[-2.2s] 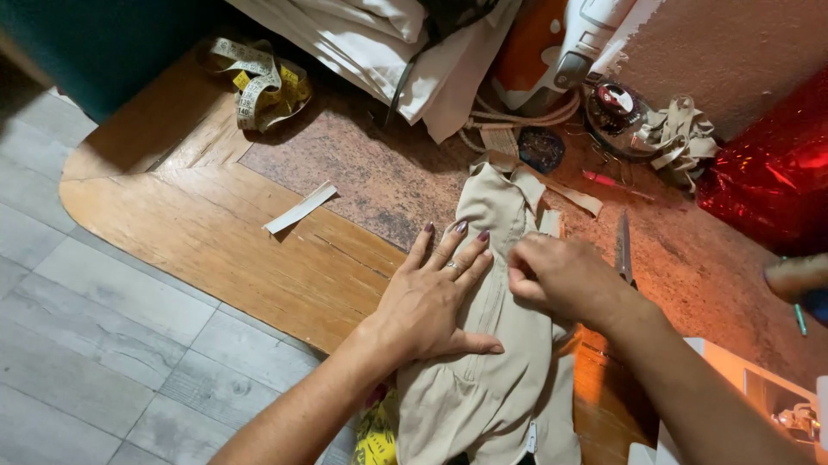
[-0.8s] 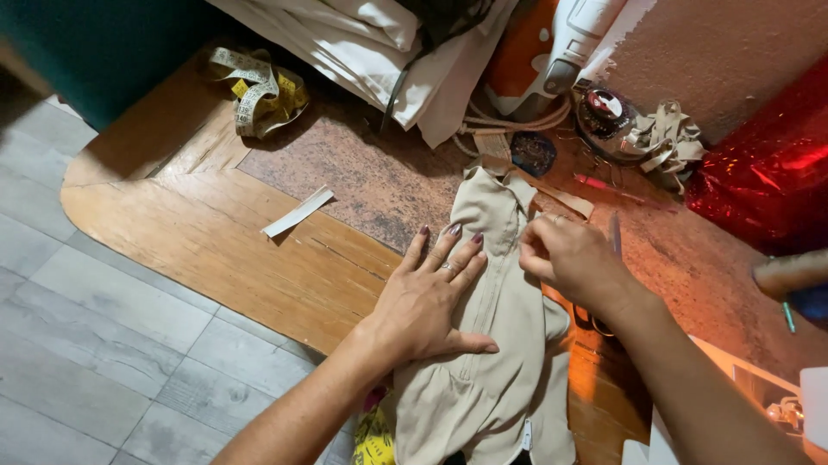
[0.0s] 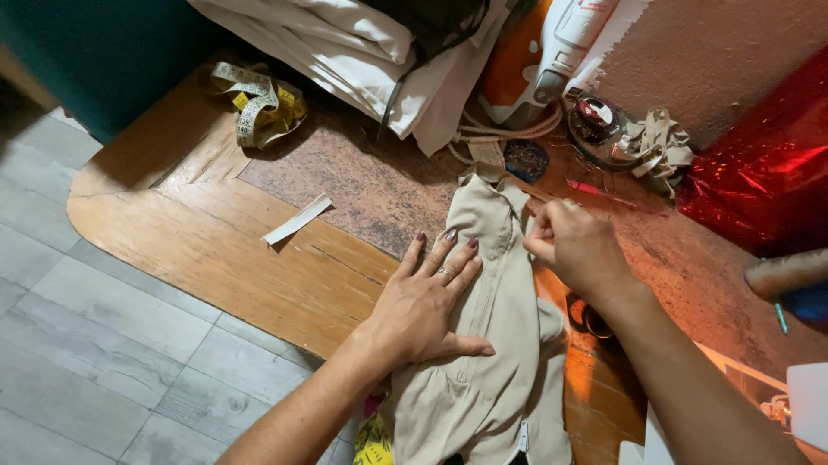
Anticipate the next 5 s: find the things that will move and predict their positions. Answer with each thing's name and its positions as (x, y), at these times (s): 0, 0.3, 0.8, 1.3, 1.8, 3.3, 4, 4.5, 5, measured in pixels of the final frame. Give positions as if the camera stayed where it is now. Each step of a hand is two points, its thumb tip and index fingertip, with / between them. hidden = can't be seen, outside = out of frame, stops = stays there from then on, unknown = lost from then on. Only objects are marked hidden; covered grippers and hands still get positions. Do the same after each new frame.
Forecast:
beige zippered garment: (492, 331) (484, 334) (484, 327) (486, 324) (484, 324) (490, 302) (486, 306) stops
left hand: (491, 354)/(476, 263) (508, 307)/(505, 234) (502, 306)/(496, 215) (504, 307)/(495, 214) (505, 305)/(494, 213) (513, 222)/(512, 217) (511, 220)/(509, 217) (513, 220)/(507, 217) (514, 214)/(505, 214)
right hand: (532, 238)/(542, 229) (511, 259)/(522, 247) (495, 263)/(511, 252) (510, 243)/(522, 231) (517, 238)/(531, 229) (520, 219)/(525, 212) (523, 218)/(533, 213) (517, 222)/(524, 217) (523, 209)/(532, 212)

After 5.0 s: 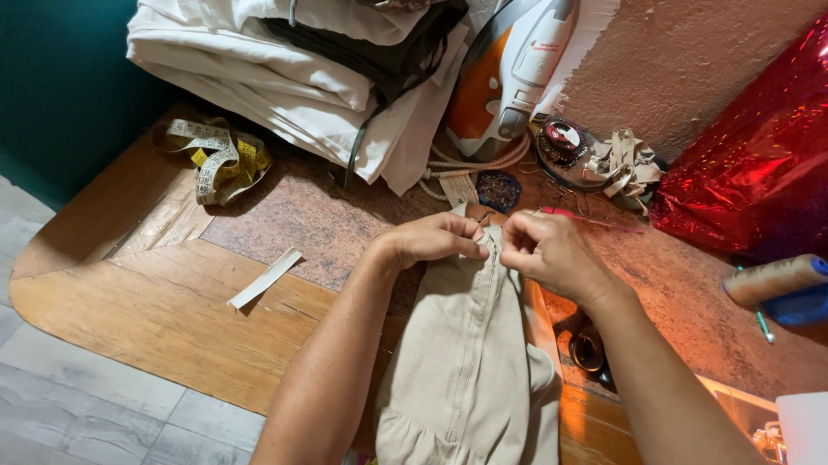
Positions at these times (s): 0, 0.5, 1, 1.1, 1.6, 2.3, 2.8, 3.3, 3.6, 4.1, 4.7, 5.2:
right hand: (498, 250)/(508, 251) (492, 269)/(499, 263) (491, 266)/(499, 262) (497, 265)/(506, 260) (491, 277)/(497, 267) (496, 287)/(503, 273) (490, 273)/(497, 269) (522, 244)/(528, 244) (498, 280)/(506, 269) (512, 256)/(520, 253) (509, 254)/(514, 251) (495, 262)/(502, 261)

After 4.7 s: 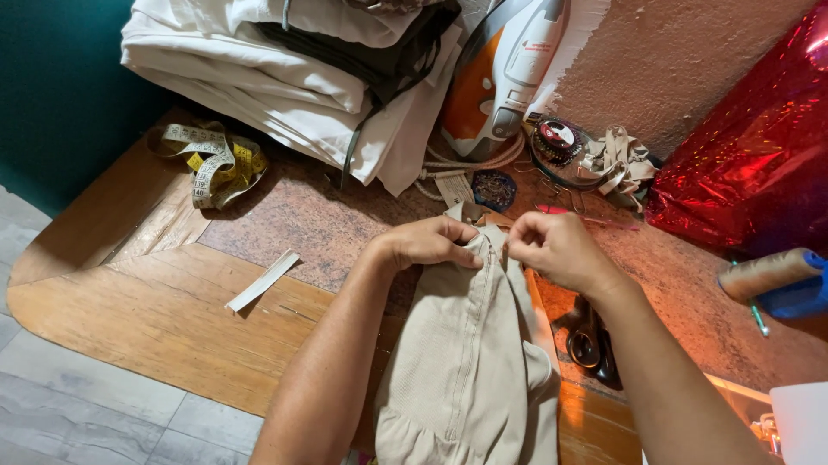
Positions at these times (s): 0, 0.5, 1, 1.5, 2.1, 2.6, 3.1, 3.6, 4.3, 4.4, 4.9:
black-handled scissors: (585, 320) (585, 320) (585, 320) (585, 320) (585, 320) (585, 320) (603, 312) (588, 331) (566, 322) stops
left hand: (483, 269)/(482, 266) (483, 260)/(478, 258) (485, 262)/(480, 261) (491, 262)/(482, 261) (478, 263)/(493, 244) (497, 277)/(519, 249) (504, 264)/(495, 255) (484, 247)/(490, 250) (488, 248)/(486, 257) stops
right hand: (505, 252)/(510, 249) (490, 260)/(497, 259) (510, 232)/(511, 233) (490, 255)/(496, 252) (570, 233)/(611, 157) (591, 303)/(592, 251) (580, 345)/(601, 313) (598, 396)/(587, 328) (578, 384)/(564, 323) (575, 379)/(562, 320) (600, 377)/(566, 318)

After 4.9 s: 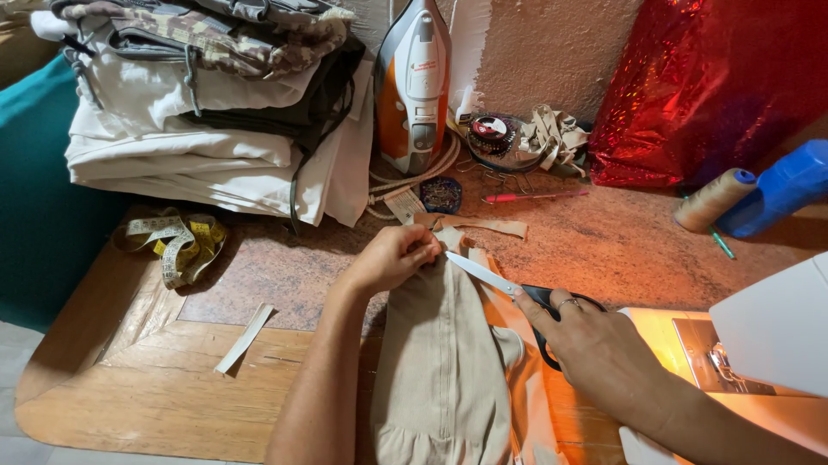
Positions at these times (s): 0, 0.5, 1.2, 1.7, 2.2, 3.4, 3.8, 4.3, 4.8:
beige zippered garment: (453, 353) (454, 353) (454, 353) (454, 353) (456, 353) (453, 363) (453, 363) (450, 368) (408, 347)
black-handled scissors: (516, 293) (519, 303) (518, 300) (509, 288) (511, 281) (556, 258) (678, 391) stops
left hand: (434, 250)/(432, 259) (434, 248)/(434, 260) (431, 247)/(431, 259) (424, 244)/(427, 255) (422, 233)/(426, 239) (261, 316)/(255, 296) (249, 444)/(232, 416) outside outside/(320, 429)
right hand: (566, 338)/(521, 292) (555, 354)/(525, 303) (576, 343)/(524, 300) (547, 330)/(516, 287) (557, 315)/(517, 277) (587, 271)/(578, 263) (524, 270)/(543, 280) (479, 279)/(460, 258) (507, 229)/(506, 236)

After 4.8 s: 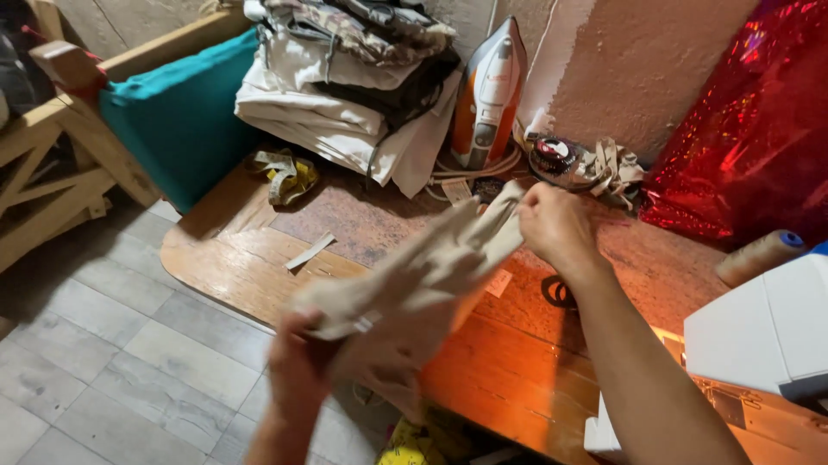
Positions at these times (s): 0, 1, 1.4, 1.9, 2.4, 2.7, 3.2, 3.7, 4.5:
beige zippered garment: (420, 287) (405, 315) (405, 312) (403, 312) (413, 310) (409, 307) (418, 303) (430, 299) (422, 298)
left hand: (316, 318)/(341, 298) (342, 372)/(327, 360) (372, 334)/(361, 335) (371, 337)/(356, 338) (360, 335)/(345, 342) (354, 331)/(341, 355) (320, 342)/(308, 374) (319, 345)/(311, 374) (339, 338)/(336, 342)
right hand: (523, 212)/(522, 219) (454, 299)/(459, 291) (456, 313)/(451, 298) (458, 316)/(458, 300) (513, 270)/(531, 284) (508, 261)/(522, 273) (538, 208)/(537, 222) (566, 195)/(569, 200) (521, 229)/(514, 227)

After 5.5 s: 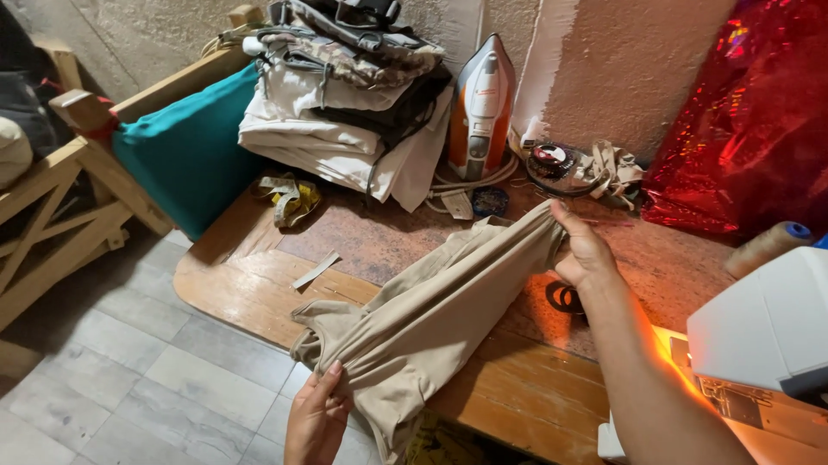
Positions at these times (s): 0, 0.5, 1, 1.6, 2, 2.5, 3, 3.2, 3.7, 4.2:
beige zippered garment: (430, 310) (427, 313) (415, 317) (422, 324) (428, 323) (429, 329) (414, 334) stops
left hand: (338, 367)/(335, 365) (304, 346)/(323, 337) (288, 347)/(301, 371) (304, 363)/(318, 360) (295, 366)/(314, 359) (287, 383)/(325, 381) (289, 397)/(314, 404) (304, 399)/(319, 397) (316, 409)/(302, 391) (318, 405)/(303, 401)
right hand: (551, 202)/(547, 212) (562, 196)/(557, 207) (535, 215)/(538, 224) (536, 229)/(535, 231) (539, 223)/(542, 233) (521, 247)/(532, 257) (390, 368)/(375, 354) (350, 397)/(348, 393) (336, 400)/(325, 377) (334, 396)/(330, 382)

